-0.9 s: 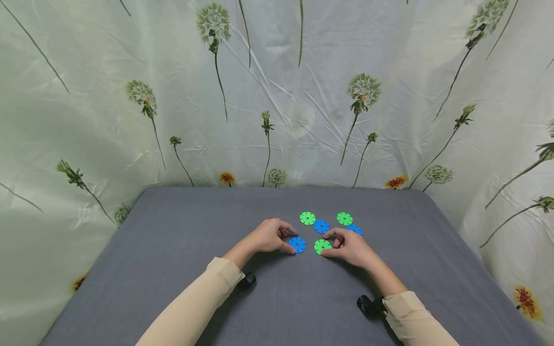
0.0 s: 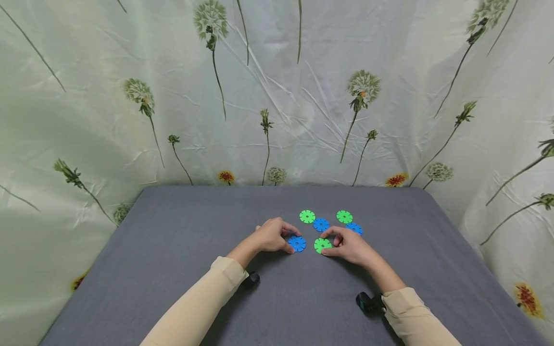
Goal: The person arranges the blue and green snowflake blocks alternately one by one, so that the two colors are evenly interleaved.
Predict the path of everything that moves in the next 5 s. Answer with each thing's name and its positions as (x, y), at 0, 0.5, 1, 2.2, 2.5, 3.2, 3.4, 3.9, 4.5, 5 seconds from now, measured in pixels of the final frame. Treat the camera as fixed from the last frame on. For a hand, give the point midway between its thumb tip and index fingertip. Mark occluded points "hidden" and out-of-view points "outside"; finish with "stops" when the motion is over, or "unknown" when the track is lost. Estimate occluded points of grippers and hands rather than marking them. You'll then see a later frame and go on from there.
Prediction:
blue snowflake block: (297, 244) (296, 243) (294, 241) (268, 227) (233, 217) (227, 216) (232, 217) stops
left hand: (296, 245) (295, 246) (293, 244) (268, 231) (235, 219) (228, 218) stops

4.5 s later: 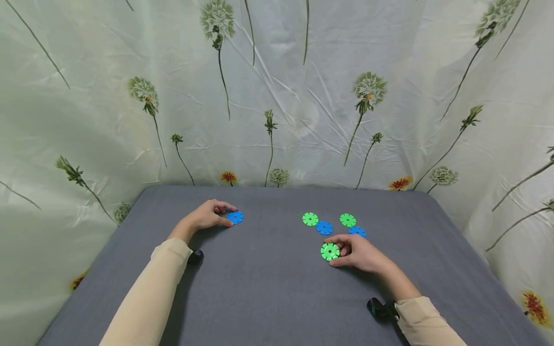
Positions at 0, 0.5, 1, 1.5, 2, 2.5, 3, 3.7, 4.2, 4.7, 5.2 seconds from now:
green snowflake block: (330, 252) (332, 253) (326, 251) (290, 230) (264, 221) (255, 219) stops
right hand: (325, 255) (325, 258) (320, 255) (285, 234) (258, 223) (249, 221) (247, 220) (246, 220) (247, 221) (251, 219) (284, 212)

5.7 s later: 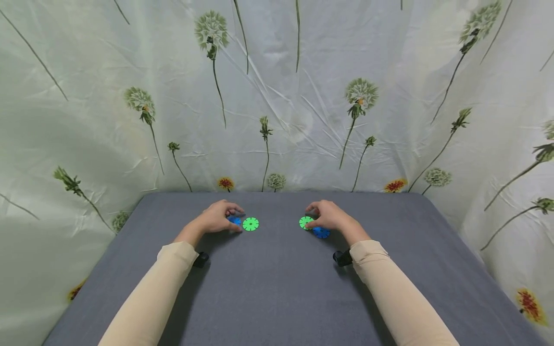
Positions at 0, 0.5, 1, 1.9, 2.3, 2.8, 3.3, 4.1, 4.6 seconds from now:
blue snowflake block: (321, 232) (321, 232) (321, 231) (320, 235) (321, 239) (319, 241) (298, 230) (272, 223) (271, 224)
right hand: (302, 220) (314, 229) (319, 233) (316, 238) (318, 241) (315, 243) (292, 232) (265, 225) (264, 225)

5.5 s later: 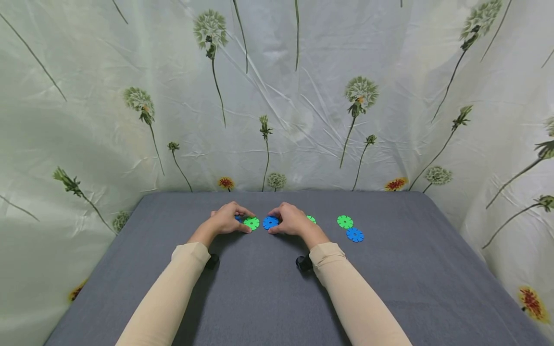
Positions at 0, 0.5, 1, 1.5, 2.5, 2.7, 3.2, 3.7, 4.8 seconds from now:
left hand: (251, 225) (251, 225) (251, 225) (259, 224) (270, 225) stops
right hand: (265, 224) (266, 224) (288, 218) (302, 222) (304, 223) (304, 224) (304, 227) stops

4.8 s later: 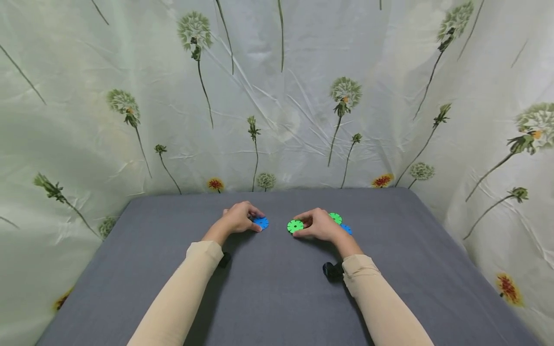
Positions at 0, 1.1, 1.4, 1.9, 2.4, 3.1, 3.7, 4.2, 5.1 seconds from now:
green snowflake block: (295, 227) (280, 221) stops
left hand: (261, 224) (260, 225) (260, 225) (261, 225) (261, 224) (265, 223) (277, 224) stops
right hand: (291, 228) (274, 222) (274, 223) (274, 224) (274, 225) (286, 219) (321, 219) (337, 228) (342, 232)

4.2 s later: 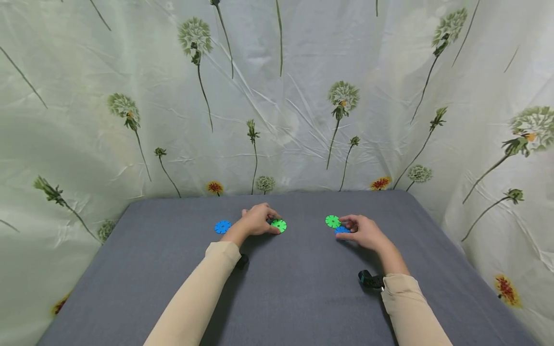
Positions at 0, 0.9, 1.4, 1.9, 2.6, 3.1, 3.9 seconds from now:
blue snowflake block: (343, 232) (343, 232) (344, 233) (344, 236) (344, 232) (336, 227) (308, 224)
right hand: (336, 230) (341, 234) (341, 236) (341, 238) (342, 235) (333, 229) (304, 226)

